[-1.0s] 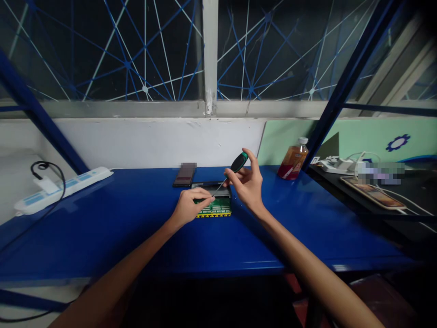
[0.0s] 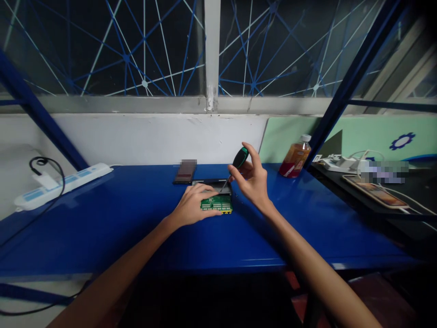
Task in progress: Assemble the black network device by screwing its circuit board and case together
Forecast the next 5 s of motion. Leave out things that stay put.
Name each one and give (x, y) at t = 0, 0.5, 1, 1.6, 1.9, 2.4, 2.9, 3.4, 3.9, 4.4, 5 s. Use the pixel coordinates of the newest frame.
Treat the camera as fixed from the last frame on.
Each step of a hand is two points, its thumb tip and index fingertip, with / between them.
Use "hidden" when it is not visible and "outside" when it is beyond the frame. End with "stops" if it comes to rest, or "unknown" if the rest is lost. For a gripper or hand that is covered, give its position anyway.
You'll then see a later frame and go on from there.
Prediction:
green and black screwdriver: (237, 164) (234, 168) (230, 170) (230, 170) (230, 170) (229, 170) (228, 169) (232, 168) stops
right hand: (231, 167)/(242, 144) (230, 171)/(236, 149) (227, 174)/(231, 152) (228, 173)/(229, 152) (228, 173)/(228, 152) (228, 174)/(229, 151) (226, 174)/(230, 152) (229, 170)/(233, 151) stops

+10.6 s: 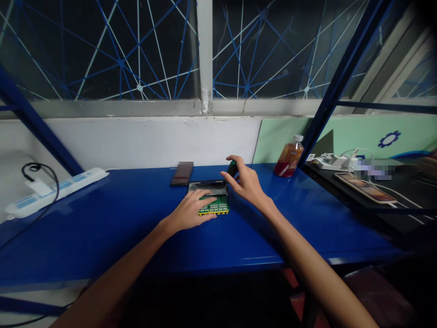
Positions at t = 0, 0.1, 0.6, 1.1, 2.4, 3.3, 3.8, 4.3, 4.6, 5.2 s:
green and black screwdriver: (231, 171) (230, 170) (231, 170) (230, 171) (230, 170) (238, 168) (244, 169) (241, 171) (236, 170) (234, 170)
right hand: (225, 173)/(226, 159) (226, 173)/(226, 159) (226, 173)/(226, 159) (225, 173)/(226, 159) (225, 175)/(226, 156) (233, 169)/(236, 149) (240, 170)/(238, 156) (236, 172)/(234, 157) (231, 171)/(233, 155) (226, 170)/(232, 154)

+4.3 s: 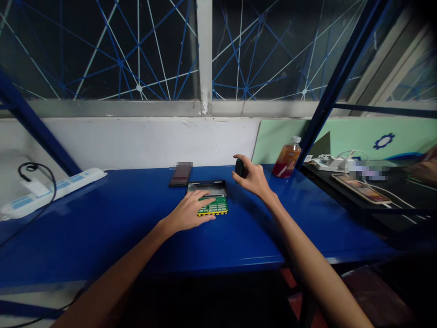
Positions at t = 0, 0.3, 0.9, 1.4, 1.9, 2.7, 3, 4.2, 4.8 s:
green and black screwdriver: (240, 171) (235, 171) (232, 171) (233, 170) (232, 170) (226, 169) (201, 164) (194, 172) (191, 171)
left hand: (215, 217)/(217, 200) (216, 213)/(218, 202) (216, 208)/(217, 209) (214, 204)/(216, 207) (212, 201)/(215, 206) (211, 201)/(214, 196) (199, 192)/(202, 190) (196, 194)/(197, 194) (195, 193)/(200, 192)
right hand: (235, 173)/(233, 158) (230, 172)/(232, 156) (225, 171)/(231, 155) (226, 170)/(233, 154) (223, 172)/(231, 154) (218, 172)/(225, 152) (196, 168)/(195, 149) (188, 177)/(187, 158) (197, 181)/(189, 155)

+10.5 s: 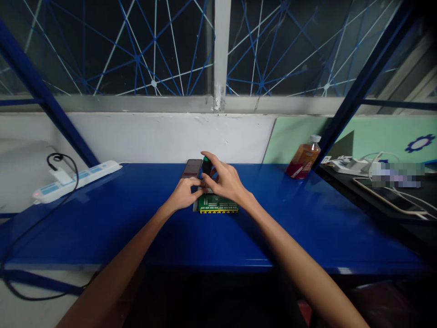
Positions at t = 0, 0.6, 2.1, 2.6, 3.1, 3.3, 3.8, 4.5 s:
green and black screwdriver: (206, 169) (207, 169) (255, 182) (250, 182) (246, 182) (246, 182) (245, 181) (250, 184)
left hand: (207, 189)/(211, 188) (207, 188)/(210, 189) (197, 192)/(197, 192) (197, 194)/(198, 195) (198, 196)/(199, 198) stops
right hand: (207, 175)/(202, 153) (204, 176)/(203, 156) (249, 181)/(255, 177) (248, 183)/(250, 172) (247, 184)/(246, 175) (247, 184)/(247, 175) (248, 182)/(249, 174) (236, 224)/(235, 193)

